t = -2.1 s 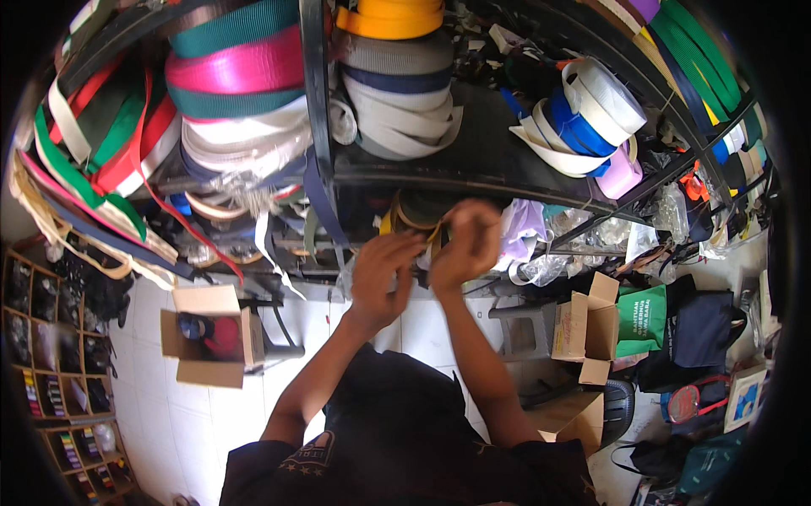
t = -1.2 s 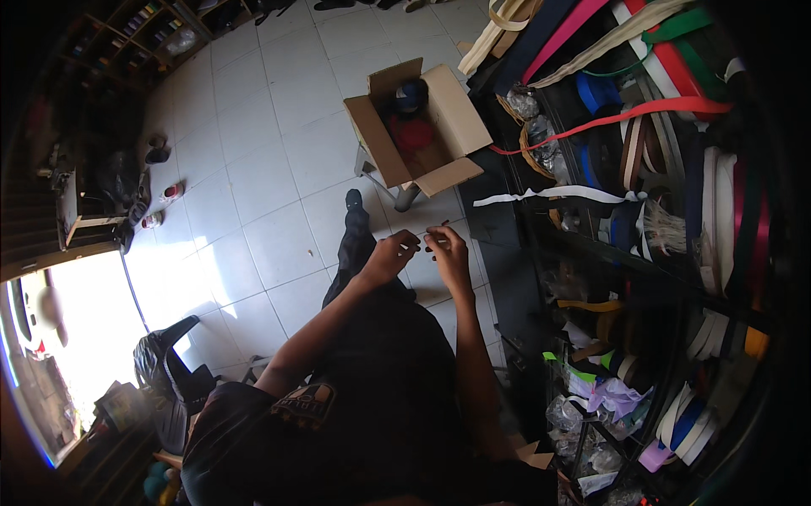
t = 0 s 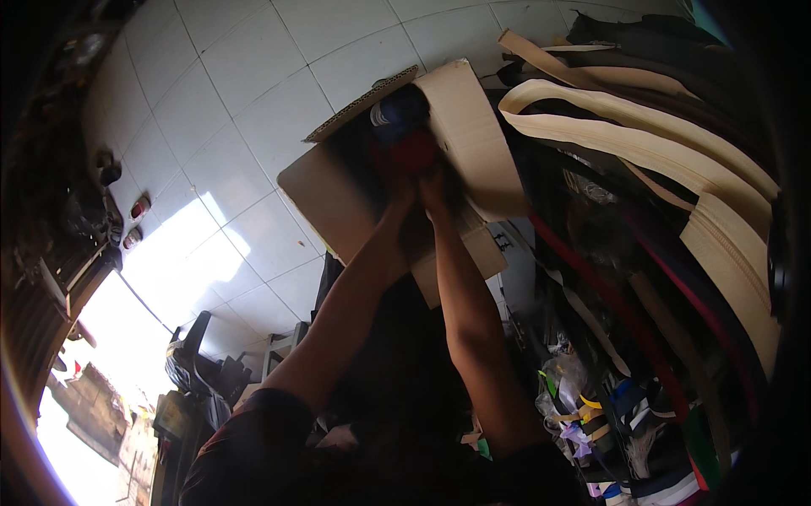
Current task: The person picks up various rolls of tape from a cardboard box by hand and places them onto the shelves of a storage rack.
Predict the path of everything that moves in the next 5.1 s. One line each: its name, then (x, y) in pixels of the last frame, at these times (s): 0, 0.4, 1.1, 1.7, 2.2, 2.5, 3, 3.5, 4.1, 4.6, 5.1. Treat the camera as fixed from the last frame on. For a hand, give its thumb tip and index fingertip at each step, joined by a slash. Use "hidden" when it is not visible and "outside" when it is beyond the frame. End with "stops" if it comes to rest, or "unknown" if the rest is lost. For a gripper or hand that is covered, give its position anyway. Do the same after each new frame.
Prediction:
pink tape roll: (411, 152) (413, 164) (483, 362) (466, 448) (492, 467) (515, 488) (500, 501) (493, 501) (477, 503) (481, 496) (510, 484)
left hand: (409, 158)/(400, 148) (423, 175)/(411, 168) (461, 392)/(474, 355) (468, 466)/(499, 460) (502, 475)/(520, 466) (531, 492)/(544, 480) (518, 503)/(525, 493) (508, 505)/(516, 493) (492, 505)/(495, 494) (502, 500)/(499, 492) (529, 485)/(527, 478)
right hand: (417, 165)/(435, 152) (422, 170)/(429, 161) (513, 393)/(528, 355) (460, 459)/(483, 444) (495, 482)/(516, 471) (523, 500)/(533, 494) outside/(520, 501) outside/(498, 505) outside (488, 505)/(494, 502) (522, 493)/(528, 489)

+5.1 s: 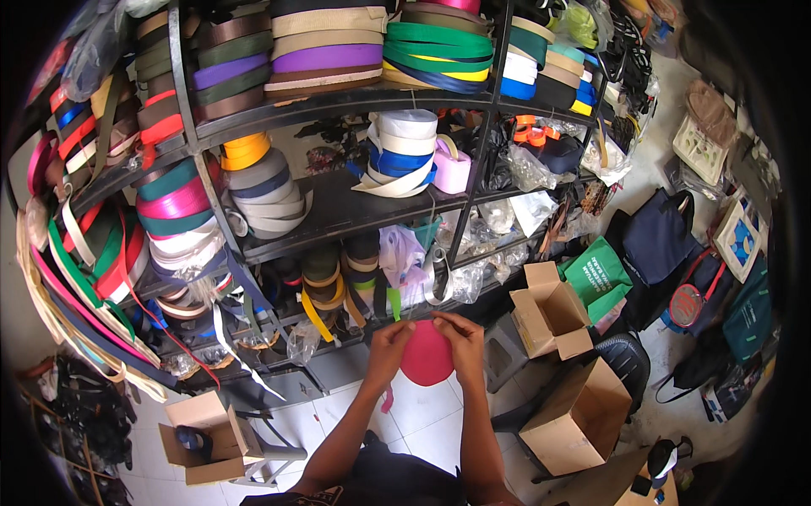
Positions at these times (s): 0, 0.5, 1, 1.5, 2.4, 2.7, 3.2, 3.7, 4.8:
pink tape roll: (426, 353) (430, 300) (444, 267) (462, 256) (466, 236) (446, 221) (419, 206) (435, 132) (413, 116)
left hand: (412, 325)/(419, 328) (410, 288)/(414, 283) (428, 265)/(420, 254) (443, 249)/(439, 241) (442, 223)/(437, 216) (426, 221)/(419, 217) (400, 196)/(391, 197) (441, 155)/(411, 127) (408, 116)/(387, 112)
right hand: (439, 322)/(435, 316) (453, 286)/(455, 285) (455, 256)/(455, 252) (457, 243)/(451, 235) (473, 225)/(469, 218) (455, 209)/(459, 200) (432, 193)/(433, 183) (454, 128)/(455, 123) (420, 117)/(420, 109)

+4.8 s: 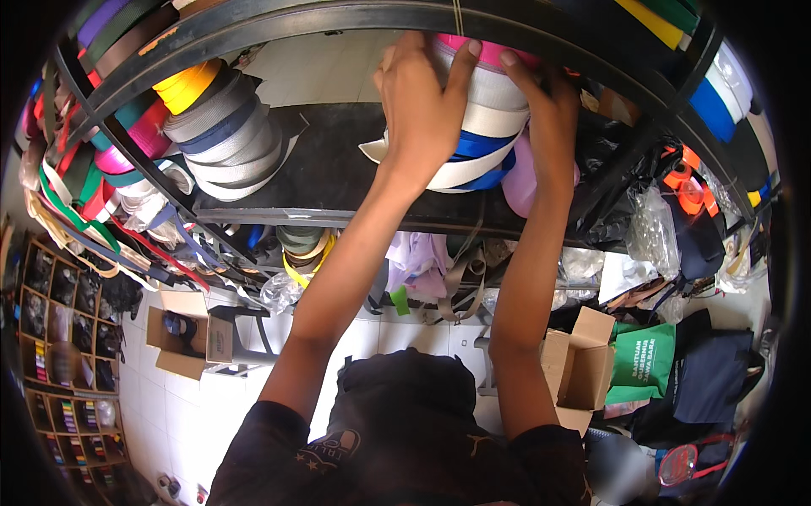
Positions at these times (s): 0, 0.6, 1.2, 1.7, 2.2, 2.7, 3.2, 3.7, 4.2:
small dark tape roll: (175, 324) (175, 324) (175, 324) (175, 324) (175, 324) (176, 320) (201, 337) (234, 346) hidden
left hand: (477, 49)/(439, 32) (276, 257)/(279, 248) (228, 389)/(229, 386) (220, 371)/(219, 365) (196, 342)/(201, 343) (188, 340)/(193, 343) (184, 343)/(186, 344) (192, 330)/(184, 321) (214, 344)/(211, 342)
right hand: (506, 61)/(517, 46) (298, 263)/(303, 257) (222, 389)/(222, 383) (213, 364)/(216, 363) (189, 330)/(190, 319) (176, 327)/(176, 308) (201, 344)/(199, 328) (235, 342)/(231, 331) (237, 340)/(230, 329)

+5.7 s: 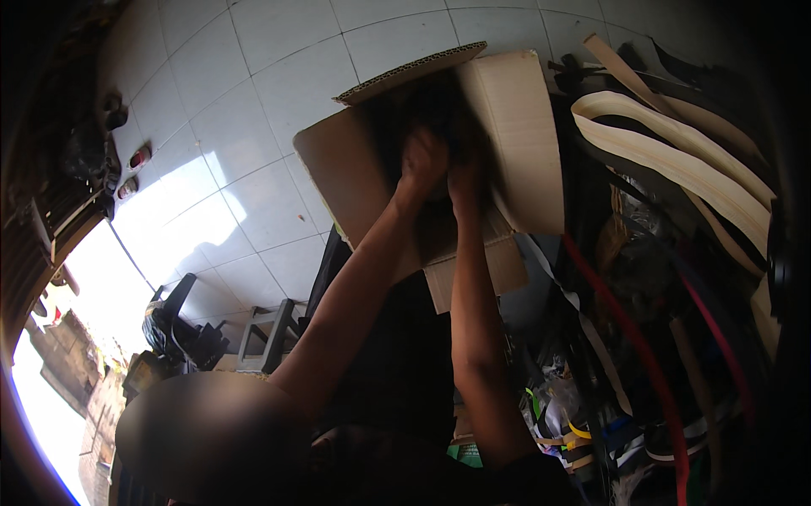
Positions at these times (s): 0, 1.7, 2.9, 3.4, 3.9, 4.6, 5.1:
dark navy tape roll: (437, 111) (610, 501) outside outside outside outside (463, 452)
left hand: (427, 144)/(424, 130) (616, 500)/(633, 410) outside outside outside outside/(489, 504) (457, 462)/(486, 409)
right hand: (449, 148)/(455, 133) (603, 486)/(645, 451) outside outside outside outside (531, 429)/(493, 413)

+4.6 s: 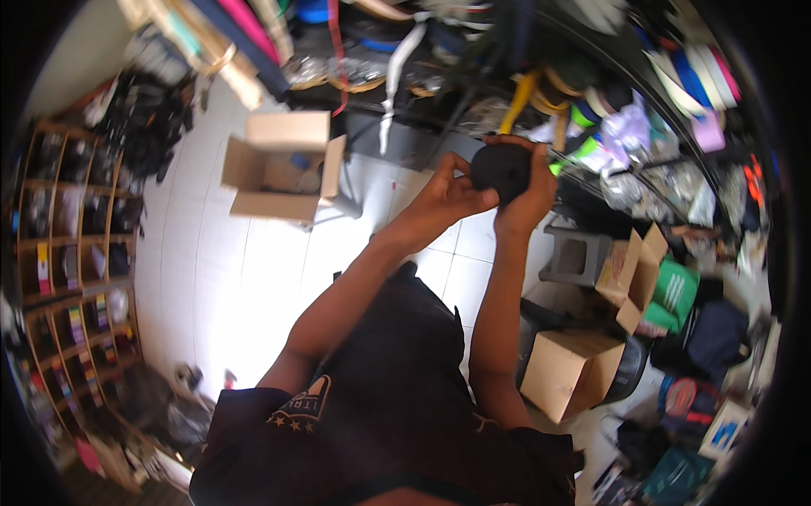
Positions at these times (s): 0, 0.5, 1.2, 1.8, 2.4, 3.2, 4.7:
dark navy tape roll: (501, 173) (321, 170) (274, 190) (261, 189) hidden hidden (276, 193)
bright blue tape roll: (299, 161) (299, 161) (299, 161) (304, 161) (290, 125) (648, 78) hidden
left hand: (491, 194)/(476, 172) (335, 178)/(340, 160) (289, 178)/(283, 172) (285, 176)/(280, 171) (278, 128)/(285, 119) (582, 117)/(571, 96) (304, 177)/(290, 170)
right hand: (552, 147)/(502, 139) (345, 126)/(318, 152) (322, 185)/(325, 181) (300, 169)/(309, 160) (306, 129)/(318, 119) (624, 82)/(663, 89) (349, 215)/(353, 212)

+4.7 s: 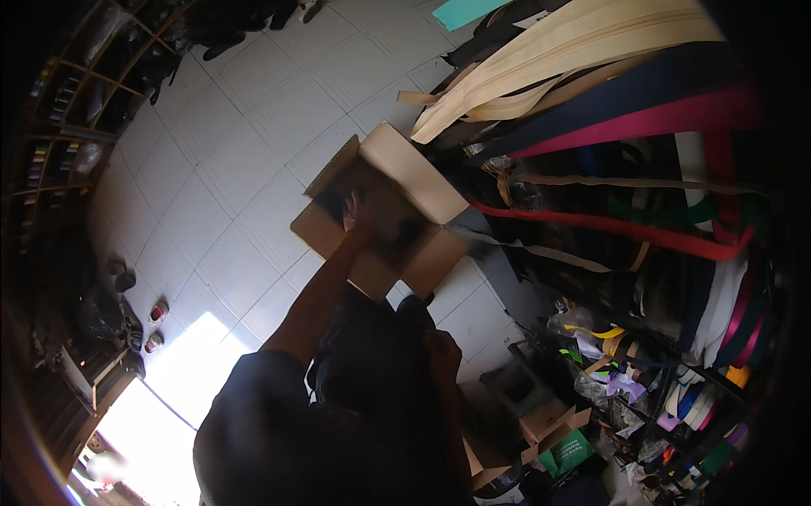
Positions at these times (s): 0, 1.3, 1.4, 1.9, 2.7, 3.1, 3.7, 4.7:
dark navy tape roll: (337, 204) (433, 424) (441, 437) (537, 462) (671, 443) (697, 387) (689, 396) (691, 393)
bright blue tape roll: hidden (686, 377) (686, 377) (686, 377) (686, 377) (686, 377) (671, 389) (674, 385)
left hand: (376, 210)/(367, 191) (421, 428)/(446, 415) (424, 447)/(452, 431) (532, 442)/(542, 442) (656, 422)/(678, 419) (690, 376)/(702, 370) (671, 390)/(687, 381) (666, 385)/(685, 383)
right hand: (426, 338)/(428, 331) (424, 421)/(444, 416) (435, 431)/(453, 424) (536, 457)/(549, 447) (663, 434)/(670, 427) (685, 371)/(693, 368) (677, 392)/(688, 380) (675, 387)/(690, 378)

